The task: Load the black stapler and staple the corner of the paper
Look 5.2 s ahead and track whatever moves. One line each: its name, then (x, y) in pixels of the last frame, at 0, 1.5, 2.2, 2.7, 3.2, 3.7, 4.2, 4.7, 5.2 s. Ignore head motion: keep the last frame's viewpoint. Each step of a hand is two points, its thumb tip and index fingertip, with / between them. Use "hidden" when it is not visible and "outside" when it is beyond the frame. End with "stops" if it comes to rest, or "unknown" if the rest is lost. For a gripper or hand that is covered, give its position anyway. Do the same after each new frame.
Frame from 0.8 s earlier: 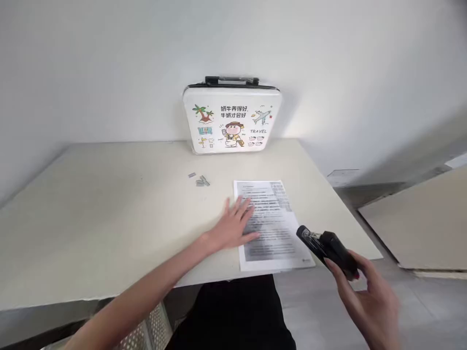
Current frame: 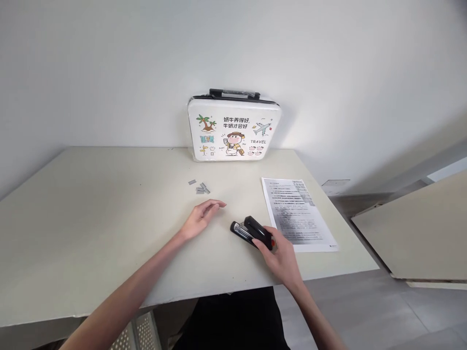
black stapler with orange button: (252, 233) (246, 220) (222, 223) (239, 215) (233, 201) (199, 177) (201, 174) stops
short gray staple strip: hidden hidden hidden hidden hidden (198, 212) (207, 211) (265, 208) (318, 204)
left hand: (220, 205)/(225, 207) (213, 205)/(217, 205) (198, 194)/(216, 204) (205, 204)/(211, 197) (212, 209)/(216, 204) (195, 198)/(204, 198) (203, 198)/(217, 199) (212, 198)/(223, 204) (213, 199)/(222, 205)
right hand: (257, 239)/(259, 232) (264, 216)/(256, 212) (236, 231)/(221, 233) (243, 221)/(244, 214) (233, 205)/(238, 200) (200, 178)/(206, 175) (207, 215)/(208, 210) (306, 193)/(307, 196) (331, 192)/(330, 201)

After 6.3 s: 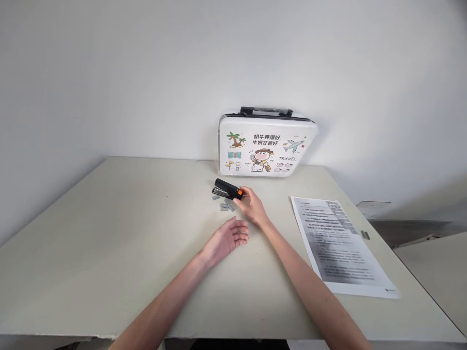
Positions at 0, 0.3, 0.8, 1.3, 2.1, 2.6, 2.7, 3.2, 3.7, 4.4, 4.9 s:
black stapler with orange button: (228, 191) (229, 191) (241, 192) (254, 212) (246, 240) (246, 239) (244, 239) (242, 246) (248, 247) stops
short gray staple strip: (215, 197) (215, 197) (215, 197) (215, 197) (215, 197) (215, 197) (215, 197) (215, 197) (215, 197) (210, 233) (215, 245)
left hand: (238, 217)/(247, 225) (238, 217)/(247, 224) (238, 217)/(245, 223) (232, 213)/(235, 219) (229, 220)/(229, 227) (223, 234)/(228, 232) (225, 241)/(230, 234) (218, 249)/(218, 247) (213, 213)/(213, 210) (211, 235)/(214, 232) (215, 247)/(219, 243)
right hand: (236, 200)/(240, 188) (239, 198)/(240, 192) (250, 200)/(251, 196) (264, 225)/(267, 220) (266, 239)/(259, 237) (266, 237)/(258, 237) (267, 237)/(259, 233) (257, 252)/(253, 241) (262, 256)/(260, 245) stops

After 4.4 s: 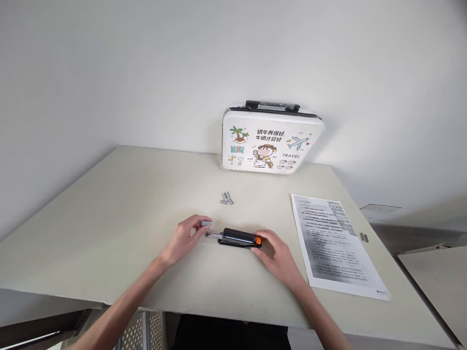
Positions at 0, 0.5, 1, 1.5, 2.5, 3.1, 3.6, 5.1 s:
black stapler with orange button: (241, 238) (241, 238) (241, 238) (239, 251) (307, 277) (347, 278) (320, 261) (258, 248)
short gray staple strip: (207, 223) (211, 234) (211, 235) hidden hidden hidden hidden hidden
left hand: (208, 224)/(211, 222) (211, 236)/(215, 233) (210, 239)/(214, 232) (222, 266)/(220, 255) (271, 259)/(274, 246) (314, 279)/(317, 251) (311, 274)/(317, 254) (228, 217)/(230, 218)
right hand: (255, 247)/(254, 237) (255, 247)/(254, 237) (255, 247)/(254, 236) (255, 252)/(250, 242) (326, 294)/(321, 279) (362, 298)/(365, 286) (335, 279)/(336, 267) (266, 259)/(265, 246)

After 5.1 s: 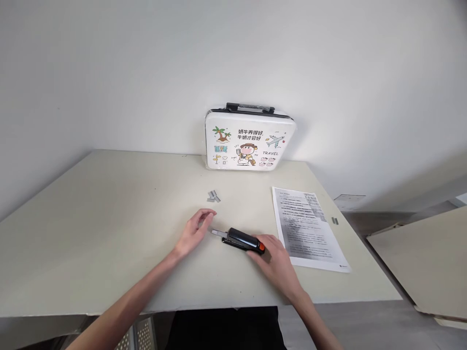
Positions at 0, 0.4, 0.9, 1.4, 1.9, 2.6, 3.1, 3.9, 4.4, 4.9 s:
black stapler with orange button: (244, 241) (234, 238) (252, 233) (259, 236) (235, 232) (208, 183) (204, 185) stops
printed paper sheets: (306, 227) (306, 227) (306, 227) (306, 227) (306, 227) (306, 227) (306, 227) (209, 271) (182, 257) (185, 257)
left hand: (214, 215)/(216, 216) (209, 216)/(220, 218) (205, 208)/(209, 206) (213, 201)/(216, 200) (208, 208)/(226, 221) (172, 194)/(186, 201) (194, 203)/(197, 209) (222, 251)/(225, 226) (172, 243)/(168, 218) (161, 244)/(157, 227)
right hand: (252, 250)/(250, 239) (253, 245)/(239, 245) (270, 242)/(257, 240) (268, 246)/(266, 237) (239, 240)/(242, 232) (208, 186)/(211, 180) (257, 200)/(256, 188) (249, 287)/(238, 266) (279, 260)/(271, 257) (278, 259)/(271, 258)

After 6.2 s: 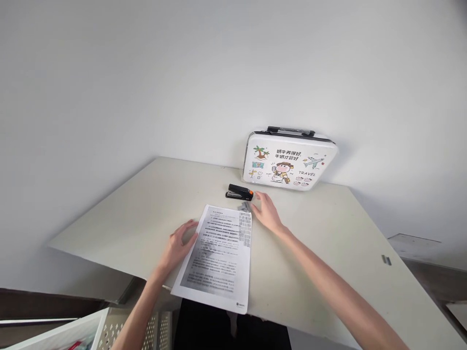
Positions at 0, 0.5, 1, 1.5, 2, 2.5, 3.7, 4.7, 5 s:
black stapler with orange button: (240, 193) (270, 195) (289, 260) stops
left hand: (198, 234)/(198, 224) (197, 235)/(198, 226) (210, 236)/(211, 226) (266, 265)/(272, 249) (270, 258)/(272, 253) (248, 218)/(249, 215) (264, 255)/(265, 253) (265, 256)/(262, 253) (258, 257)/(259, 255)
right hand: (253, 204)/(253, 194) (269, 197)/(272, 196) (295, 265)/(294, 260) (311, 259)/(298, 251) (295, 267)/(295, 254) stops

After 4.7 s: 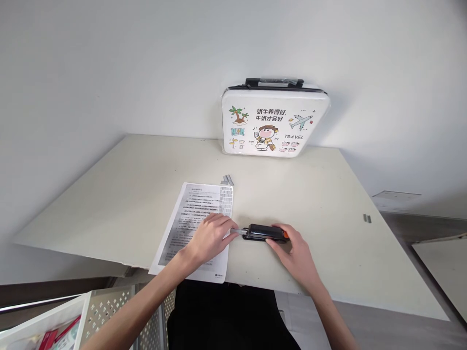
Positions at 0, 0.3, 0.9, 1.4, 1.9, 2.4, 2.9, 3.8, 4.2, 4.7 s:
black stapler with orange button: (266, 233) (266, 233) (265, 241) (265, 240) (266, 242) (263, 246) (253, 244) (254, 244) (258, 244) (265, 245)
printed paper sheets: (197, 228) (197, 228) (197, 228) (197, 228) (209, 240) (218, 253) (225, 256) stops
left hand: (239, 232)/(237, 230) (232, 235)/(233, 232) (251, 246)/(247, 238) (231, 273)/(234, 236) (200, 291)/(233, 269) (234, 279)/(239, 242) (254, 261)/(252, 225) (256, 258)/(254, 226) (256, 257)/(253, 226) (251, 255)/(248, 225)
right hand: (270, 239)/(272, 228) (270, 239)/(272, 228) (271, 244)/(270, 237) (270, 243)/(271, 237) (268, 246)/(271, 238) (269, 228)/(263, 222) (242, 223)/(240, 216) (240, 226)/(239, 216) (241, 226)/(239, 216) (236, 226)/(235, 212)

